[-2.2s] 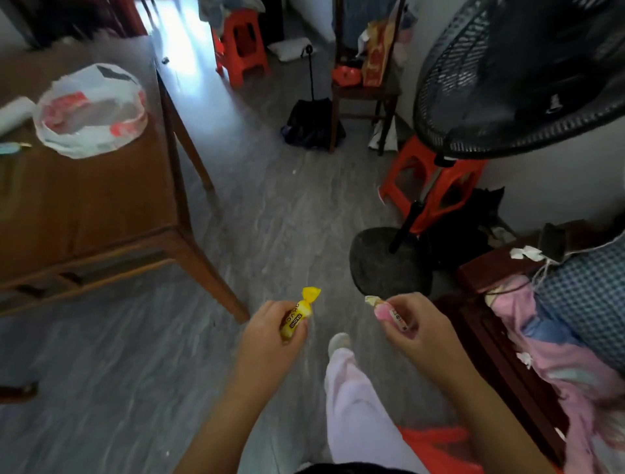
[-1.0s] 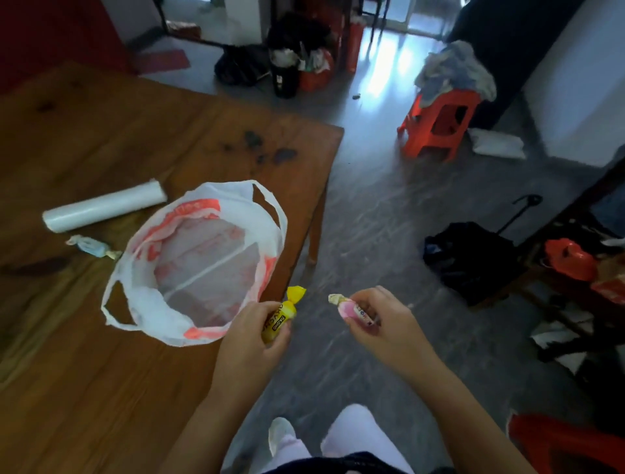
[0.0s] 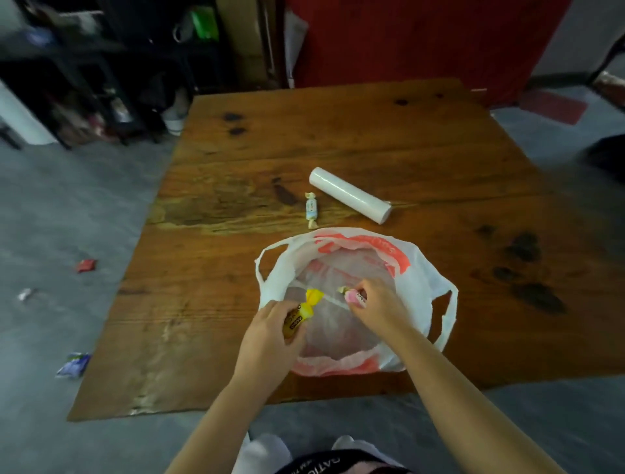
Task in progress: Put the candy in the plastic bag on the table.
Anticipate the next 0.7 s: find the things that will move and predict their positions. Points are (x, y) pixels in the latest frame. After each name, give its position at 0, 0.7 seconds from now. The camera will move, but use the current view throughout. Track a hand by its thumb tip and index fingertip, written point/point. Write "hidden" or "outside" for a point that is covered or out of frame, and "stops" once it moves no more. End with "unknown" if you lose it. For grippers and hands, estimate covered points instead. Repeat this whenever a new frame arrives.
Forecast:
yellow wrapped candy: (298, 317) (327, 308)
left hand: (305, 323)/(301, 307) (330, 310)/(326, 298)
right hand: (347, 295)/(355, 287) (377, 316)/(385, 296)

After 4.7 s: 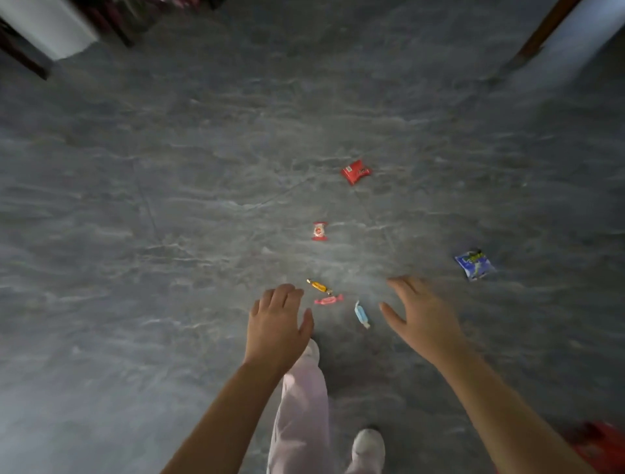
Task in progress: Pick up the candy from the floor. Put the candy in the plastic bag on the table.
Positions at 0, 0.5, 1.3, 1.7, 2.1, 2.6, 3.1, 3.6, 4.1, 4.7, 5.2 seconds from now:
light blue candy with cream twisted ends: (361, 315) (361, 315) (359, 310) (363, 307) (371, 311) (376, 302) (447, 293) outside hidden hidden hidden
coral pink wrapped candy: (329, 300) (329, 300) (329, 300) (329, 300) (333, 304) (323, 303) (351, 269) (488, 211) outside hidden hidden
left hand: (306, 312)/(299, 302) (316, 316)/(311, 310) (311, 325)/(308, 318) (327, 310)/(325, 302) (330, 309)/(328, 300) (325, 307)/(323, 298) (350, 276)/(352, 263) (478, 230)/(503, 202) unknown
right hand: (383, 301)/(389, 287) (362, 321)/(367, 312) (358, 317)/(359, 306) (361, 313)/(362, 301) (367, 316)/(370, 305) (371, 307)/(376, 296) (434, 298)/(451, 285) outside unknown

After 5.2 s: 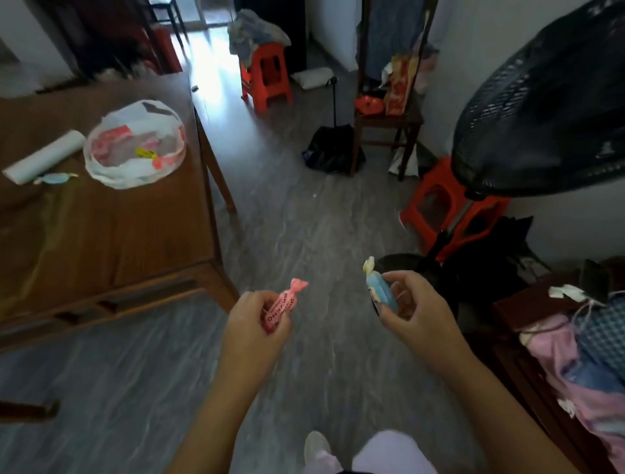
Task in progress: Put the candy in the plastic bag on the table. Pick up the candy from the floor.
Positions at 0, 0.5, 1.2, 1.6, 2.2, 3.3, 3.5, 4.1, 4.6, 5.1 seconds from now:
light blue candy with cream twisted ends: (381, 291) (308, 128) (201, 86) (154, 87) (120, 105) (134, 98) hidden hidden hidden hidden
coral pink wrapped candy: (280, 307) (258, 159) (151, 127) (130, 146) (130, 151) (130, 151) hidden hidden hidden hidden
left hand: (283, 312)/(282, 304) (262, 162)/(259, 152) (157, 127)/(146, 126) (133, 145)/(126, 150) (132, 134)/(128, 143) (218, 174)/(222, 194) (266, 210)/(270, 231) (307, 383)/(312, 405) outside unknown
right hand: (375, 306)/(376, 281) (305, 141)/(306, 128) (206, 104)/(203, 94) (164, 109)/(156, 99) (130, 128)/(120, 127) (179, 175)/(162, 185) (224, 203)/(210, 217) (242, 373)/(228, 393) outside unknown

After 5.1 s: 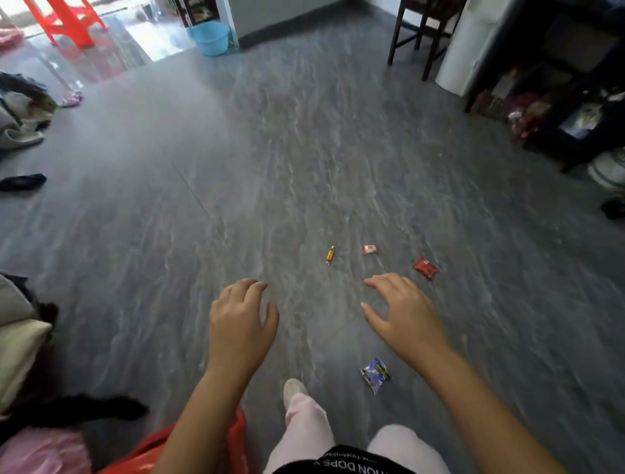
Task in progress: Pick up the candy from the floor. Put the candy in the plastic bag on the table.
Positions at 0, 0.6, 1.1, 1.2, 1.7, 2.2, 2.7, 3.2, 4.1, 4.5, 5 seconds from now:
gold foil candy: (330, 255) (330, 255) (330, 255) (330, 255) (330, 255) (330, 255) (331, 255) (331, 242) (380, 210) (444, 204) (500, 221)
round white candy in red-edged wrapper: (369, 249) (369, 249) (369, 249) (369, 249) (368, 249) (353, 249) (354, 258) (355, 249) (416, 247) (480, 247) (477, 300)
left hand: (272, 302)/(263, 294) (307, 187)/(303, 189) (329, 210)/(328, 210) (324, 219)/(324, 217) (312, 242)/(311, 241) (322, 252)/(323, 246) (334, 256)/(332, 250) (331, 244)/(334, 239) (379, 213)/(385, 205) (443, 205)/(453, 202) (498, 225)/(518, 228)
right hand: (365, 304)/(368, 286) (372, 204)/(378, 199) (359, 243)/(365, 236) (357, 247)/(365, 242) (362, 253)/(368, 248) (349, 252)/(353, 245) (349, 260)/(355, 252) (350, 250)/(356, 244) (406, 249)/(421, 242) (465, 246)/(493, 242) (461, 285)/(495, 311)

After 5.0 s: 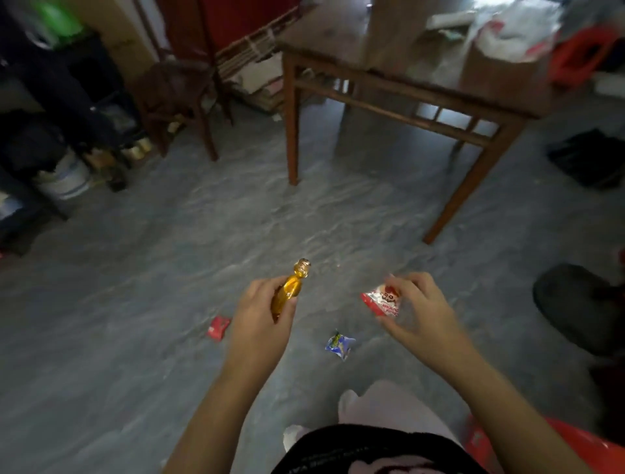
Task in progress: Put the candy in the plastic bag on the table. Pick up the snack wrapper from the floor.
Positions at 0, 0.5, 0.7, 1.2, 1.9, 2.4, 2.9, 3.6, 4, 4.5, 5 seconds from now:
gold foil candy: (287, 292) (541, 272) outside outside outside (610, 25) (542, 18) (528, 34) (528, 34) (528, 34) hidden
round white candy in red-edged wrapper: (384, 300) outside outside outside outside outside (583, 1) outside (533, 9) outside hidden
left hand: (294, 293)/(294, 276) (536, 280)/(538, 263) outside outside outside (610, 31)/(606, 23) (549, 16)/(538, 16) (532, 18)/(518, 27) (548, 16)/(534, 26) (602, 33)/(593, 44) outside
right hand: (378, 316)/(382, 284) (600, 324)/(618, 296) outside outside outside outside (575, 15)/(570, 7) (536, 13)/(522, 9) (524, 22)/(508, 19) (560, 26)/(548, 30) (618, 85)/(599, 97)

